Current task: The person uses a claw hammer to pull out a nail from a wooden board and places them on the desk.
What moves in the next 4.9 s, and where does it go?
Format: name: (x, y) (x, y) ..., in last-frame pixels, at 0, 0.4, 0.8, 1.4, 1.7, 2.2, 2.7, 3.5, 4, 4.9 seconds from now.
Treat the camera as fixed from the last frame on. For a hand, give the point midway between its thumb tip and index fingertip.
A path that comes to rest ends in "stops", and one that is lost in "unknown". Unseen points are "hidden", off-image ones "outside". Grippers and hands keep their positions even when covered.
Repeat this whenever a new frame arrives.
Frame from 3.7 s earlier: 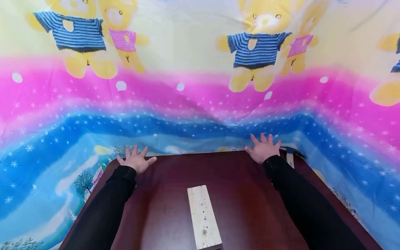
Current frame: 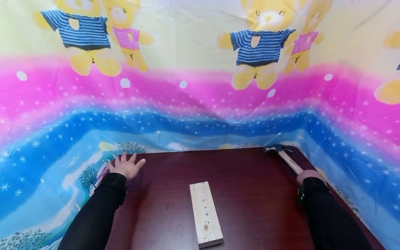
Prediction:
claw hammer with wooden handle: (292, 164) (298, 156) (305, 145) (281, 138) (270, 139) (260, 148) (255, 157) (249, 169) (248, 170) (242, 174)
left hand: (139, 157) (138, 160) (149, 155) (159, 149) (172, 148) (186, 146) (195, 147) (198, 150) (203, 159) (194, 165)

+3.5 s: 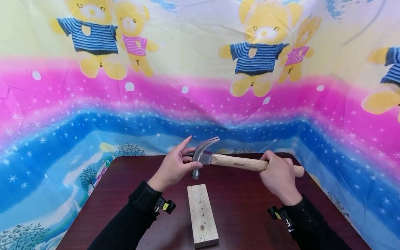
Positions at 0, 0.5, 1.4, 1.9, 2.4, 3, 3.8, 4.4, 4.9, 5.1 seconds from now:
claw hammer with wooden handle: (244, 163) (243, 166) (237, 169) (220, 154) (223, 154) (236, 157) (254, 164) (256, 162) (252, 163) (250, 162)
left hand: (197, 149) (203, 157) (193, 164) (178, 161) (178, 162) (190, 167) (207, 181) (214, 189) (207, 189) (198, 189)
right hand: (264, 170) (264, 171) (257, 167) (270, 179) (272, 157) (272, 149) (273, 141) (266, 142) (256, 154) (253, 154)

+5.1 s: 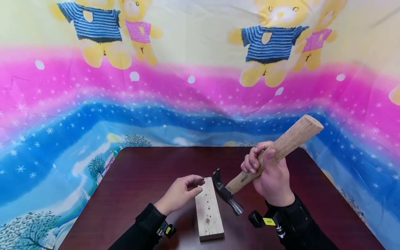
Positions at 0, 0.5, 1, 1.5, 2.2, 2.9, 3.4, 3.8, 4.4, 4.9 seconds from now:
claw hammer with wooden handle: (261, 162) (255, 164) (240, 161) (217, 171) (199, 174) (193, 175) (189, 171) (199, 171) (198, 175) (198, 177)
left hand: (204, 185) (203, 203) (204, 204) (207, 203) (210, 200) (211, 200) (209, 201) (209, 199) (208, 204) (210, 206)
right hand: (264, 154) (253, 156) (230, 157) (205, 170) (184, 177) (178, 179) (174, 173) (182, 168) (180, 169) (168, 144)

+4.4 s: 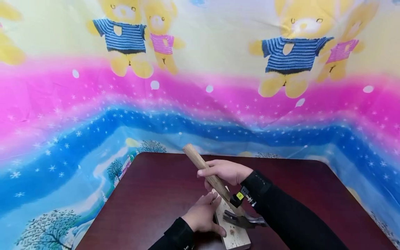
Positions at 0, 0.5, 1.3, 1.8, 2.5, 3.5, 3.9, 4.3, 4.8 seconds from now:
claw hammer with wooden handle: (216, 183) (216, 185) (215, 189) (217, 189) (234, 186) (284, 179) (290, 166) (301, 168) (311, 175)
thin metal nail: hidden hidden hidden hidden hidden (230, 200) (226, 183) (228, 185) (234, 190)
left hand: (224, 214) (226, 216) (225, 217) (226, 217) (224, 218) (224, 216) (224, 215) (224, 209) (228, 188)
right hand: (198, 176) (188, 151) (186, 158) (189, 158) (214, 149) (325, 145) (343, 137) (366, 139) (381, 147)

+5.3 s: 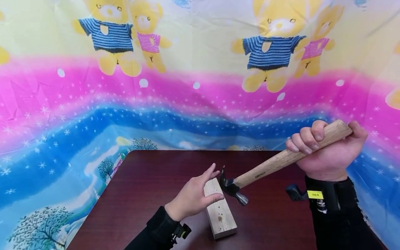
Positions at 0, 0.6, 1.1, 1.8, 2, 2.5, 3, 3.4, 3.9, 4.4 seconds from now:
claw hammer with wooden handle: (283, 159) (281, 164) (279, 166) (269, 172) (273, 172) (278, 172) (273, 172) (273, 173) (272, 172) (270, 171)
thin metal nail: (217, 177) (215, 183) (214, 184) (210, 181) (193, 174) (147, 175) (126, 195) (126, 202) (125, 211) (125, 220)
left hand: (220, 180) (219, 184) (218, 187) (210, 184) (194, 176) (148, 178) (125, 199) (123, 217) (122, 223) unknown
right hand: (337, 133) (333, 137) (332, 139) (312, 144) (317, 145) (320, 146) (315, 145) (314, 147) (312, 147) (308, 145)

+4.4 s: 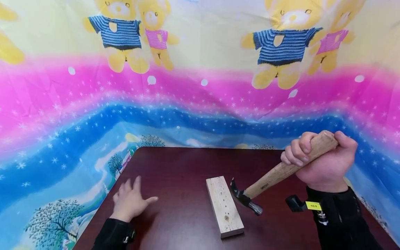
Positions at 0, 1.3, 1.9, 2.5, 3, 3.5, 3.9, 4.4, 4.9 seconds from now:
claw hammer with wooden handle: (280, 172) (258, 166) (228, 164) (213, 168) (199, 168) (195, 167) stops
right hand: (323, 146) (263, 140) (209, 139) (185, 149) (173, 154) (167, 152) (166, 152) (166, 148) (168, 146)

